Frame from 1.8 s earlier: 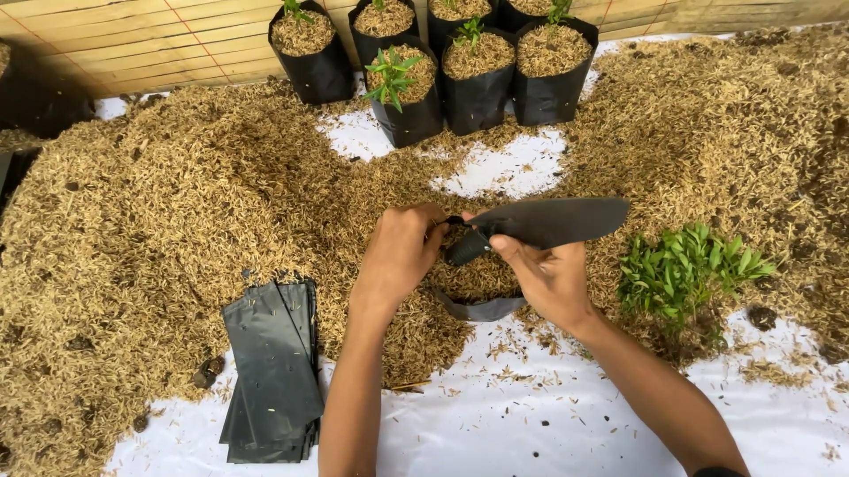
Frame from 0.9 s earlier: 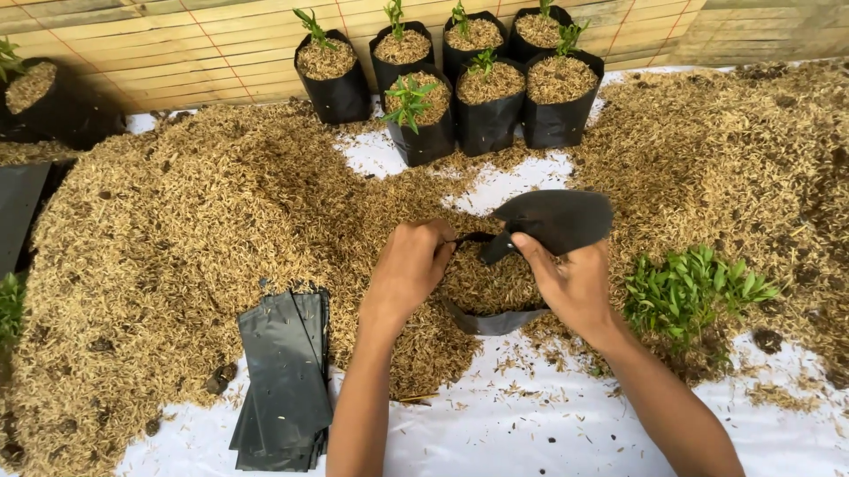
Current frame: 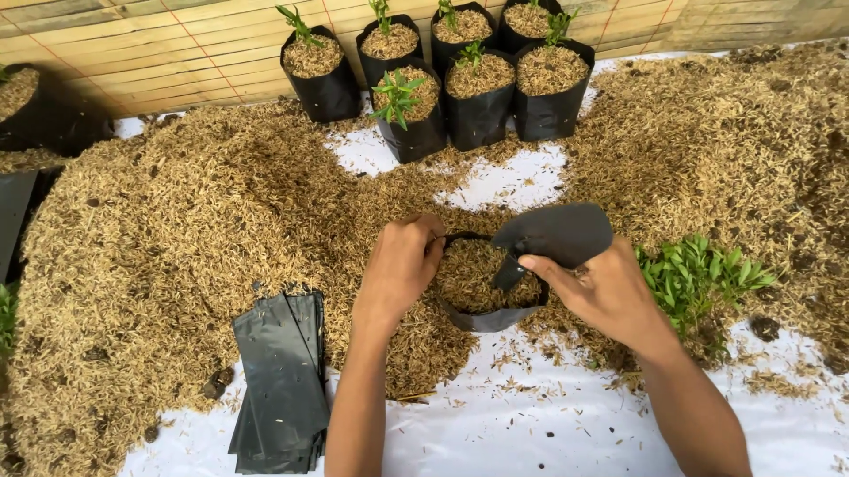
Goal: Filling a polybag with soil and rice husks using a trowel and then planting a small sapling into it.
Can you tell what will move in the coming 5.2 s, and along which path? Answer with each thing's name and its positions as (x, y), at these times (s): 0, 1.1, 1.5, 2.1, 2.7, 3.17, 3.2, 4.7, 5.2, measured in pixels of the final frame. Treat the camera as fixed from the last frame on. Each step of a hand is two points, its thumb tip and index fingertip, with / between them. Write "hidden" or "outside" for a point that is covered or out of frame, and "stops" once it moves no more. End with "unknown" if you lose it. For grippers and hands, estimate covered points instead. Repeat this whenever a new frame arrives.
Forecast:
black garden trowel: (544, 240) (517, 172) (467, 187) (493, 167) (542, 217) (591, 191) (584, 201) (528, 246) (535, 224)
left hand: (435, 245)/(441, 240) (400, 231)/(408, 228) (393, 228)/(401, 225) (396, 233)/(404, 229) (404, 235)/(412, 221) (450, 274)/(460, 266) (449, 273)/(458, 266) (430, 257)/(448, 247) (433, 254)/(450, 241)
right hand: (535, 258)/(522, 235) (542, 186)/(546, 179) (492, 191)/(484, 185) (518, 171)/(522, 169) (553, 212)/(566, 193) (547, 206)/(540, 186) (542, 211)/(537, 192) (505, 259)/(497, 259) (509, 230)/(513, 236)

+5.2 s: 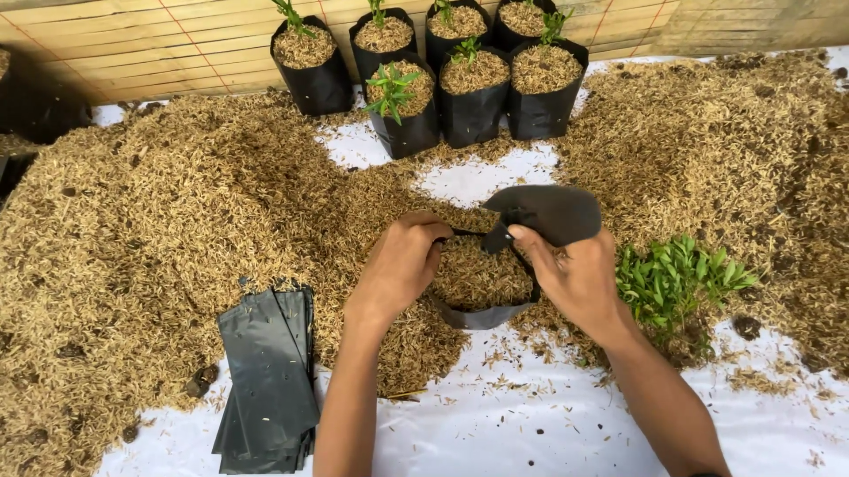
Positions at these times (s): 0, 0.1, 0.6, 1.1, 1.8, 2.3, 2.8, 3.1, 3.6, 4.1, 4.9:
black garden trowel: (537, 217) (526, 218) (524, 236) (618, 167) (542, 235) (538, 225) stops
small green sapling: hidden hidden hidden hidden hidden hidden (725, 251) (723, 267) outside (706, 319) (714, 327)
left hand: (432, 247)/(450, 235) (433, 248)/(452, 234) (432, 248)/(453, 234) (456, 257)/(469, 243) (481, 281)/(473, 289) (481, 286)/(457, 307) (484, 283)/(471, 296) (489, 284)/(475, 292) (486, 285)/(474, 291) (485, 283)/(475, 290) (481, 280)/(470, 289)
right hand: (510, 223)/(514, 229) (500, 224)/(503, 231) (496, 244)/(490, 242) (570, 200)/(560, 198) (563, 242)/(574, 251) (708, 318)/(707, 310) (716, 310)/(719, 282) (715, 329)/(707, 312) (804, 288)/(805, 280) (713, 359)/(702, 347) (749, 343)/(746, 335)

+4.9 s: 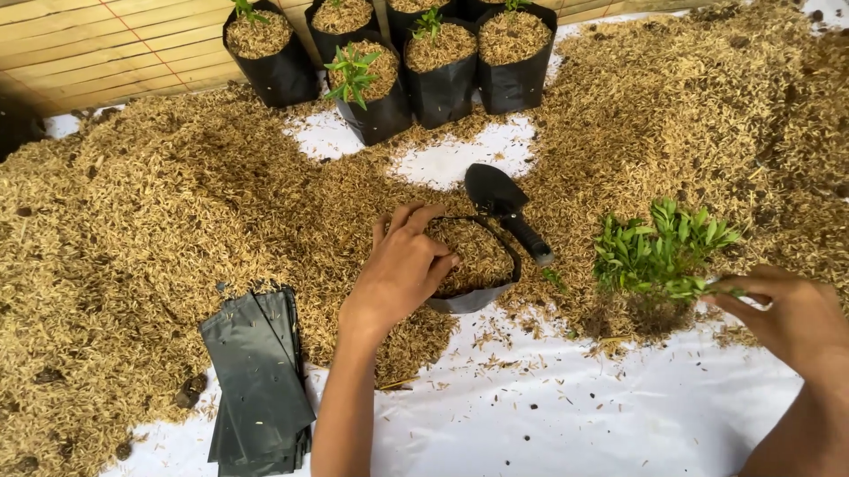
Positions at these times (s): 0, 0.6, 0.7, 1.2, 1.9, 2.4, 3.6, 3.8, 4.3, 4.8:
small green sapling: (687, 288) (550, 304) (531, 302) (531, 171) (450, 181) (468, 188) (444, 180) (438, 188) (434, 207) (427, 208)
left hand: (453, 266)/(443, 277) (542, 271)/(546, 243) (532, 259)/(537, 258) (475, 220)/(483, 215) (460, 225)/(454, 213) (454, 233)/(450, 219) (454, 227)/(456, 215) (453, 236)/(453, 229) (444, 235)/(440, 225) (437, 241)/(432, 234)
right hand: (722, 300)/(718, 292) (595, 245)/(565, 237) (578, 247)/(544, 237) (534, 222)/(510, 216) (469, 219)/(464, 202) (465, 237)/(475, 208) (468, 223)/(481, 189) (471, 233)/(484, 202) (479, 232)/(471, 223) (479, 270)/(475, 267)

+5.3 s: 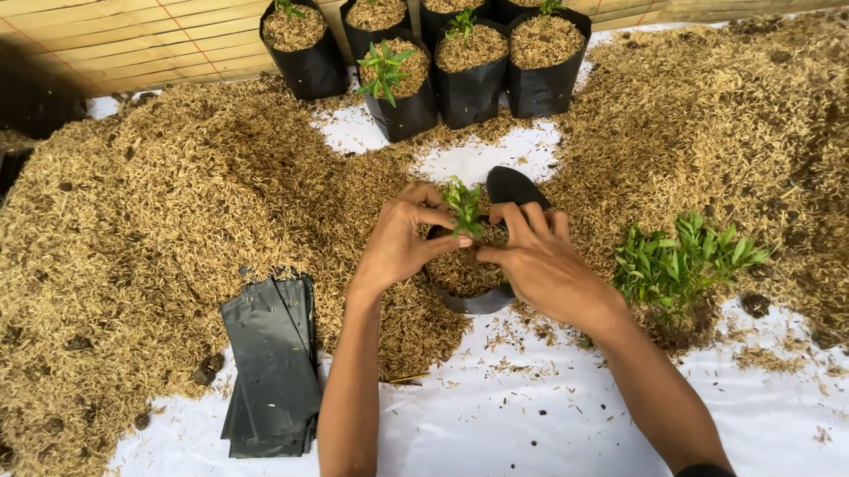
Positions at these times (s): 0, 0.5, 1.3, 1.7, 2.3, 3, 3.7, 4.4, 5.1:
black garden trowel: (519, 192) (520, 206) (662, 248) (762, 78) (533, 129) (232, 167) (347, 124) (473, 132) (550, 140)
small green sapling: (464, 211) (487, 214) (473, 210) (474, 211) (476, 214) (469, 242) (470, 224) stops
left hand: (465, 244)/(462, 234) (475, 247)/(476, 238) (468, 250)/(468, 240) (468, 250)/(467, 239) (458, 253)/(466, 244) (453, 261)/(457, 248) (451, 258)/(460, 248) (454, 257)/(461, 248) (463, 255)/(465, 243)
right hand: (516, 256)/(478, 257) (535, 218)/(536, 206) (725, 276)/(702, 220) (814, 87)/(806, 68) (576, 140)/(563, 125) (270, 140)/(251, 129) (381, 96)/(371, 96) (497, 126)/(482, 124) (577, 137)/(580, 135)

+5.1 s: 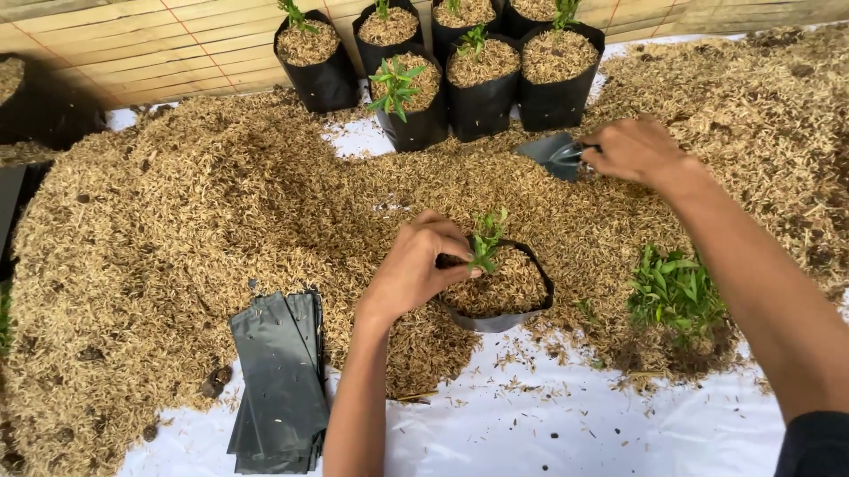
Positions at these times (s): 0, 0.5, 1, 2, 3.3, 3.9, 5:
black garden trowel: (565, 156) (557, 138) (592, 200) (599, 168) (587, 304) (575, 203) (618, 146)
small green sapling: (487, 242) (493, 244) (489, 240) (492, 249) (486, 246) (492, 268) (479, 243)
right hand: (593, 151)/(596, 148) (578, 141)/(588, 137) (616, 210)/(638, 192) (615, 214)/(599, 198) (541, 294)/(542, 294) (529, 221)/(521, 215) (631, 151)/(636, 144)

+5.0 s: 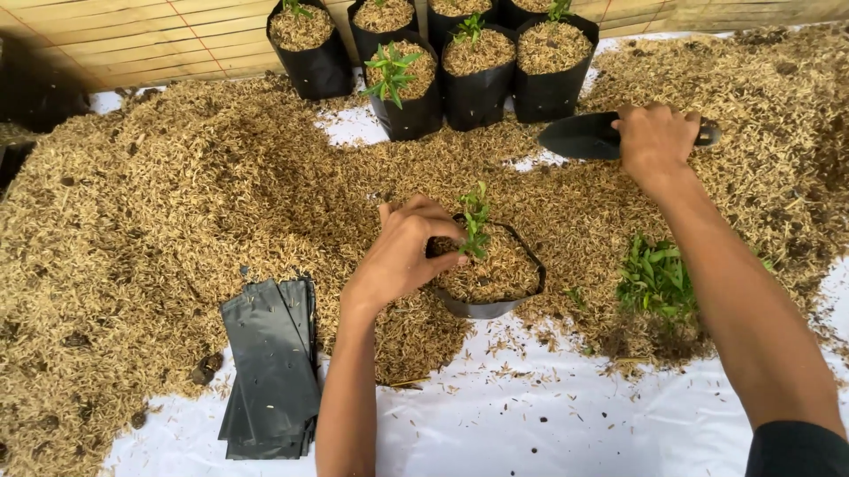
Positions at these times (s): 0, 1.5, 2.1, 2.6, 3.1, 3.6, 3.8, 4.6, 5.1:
black garden trowel: (610, 135) (518, 182) (612, 107) (564, 191) (571, 238) (536, 266) (552, 246) (610, 210) (594, 215)
small green sapling: (474, 225) (468, 227) (467, 227) (465, 232) (454, 230) (452, 230) (455, 226) (458, 214) (463, 229)
left hand: (464, 264)/(467, 244) (416, 222)/(429, 215) (447, 259)/(458, 245) (446, 260)/(459, 244) (431, 249)/(446, 234) (430, 268)/(447, 241) (436, 258)/(448, 239) (431, 229)/(440, 216) (448, 256)/(459, 244)
right hand: (623, 140)/(628, 134) (516, 155)/(536, 156) (575, 145)/(566, 139) (509, 216)/(504, 210) (503, 247)/(507, 220) (477, 272)/(477, 248) (496, 263)/(498, 234) (539, 209)/(539, 192) (525, 227)/(516, 211)

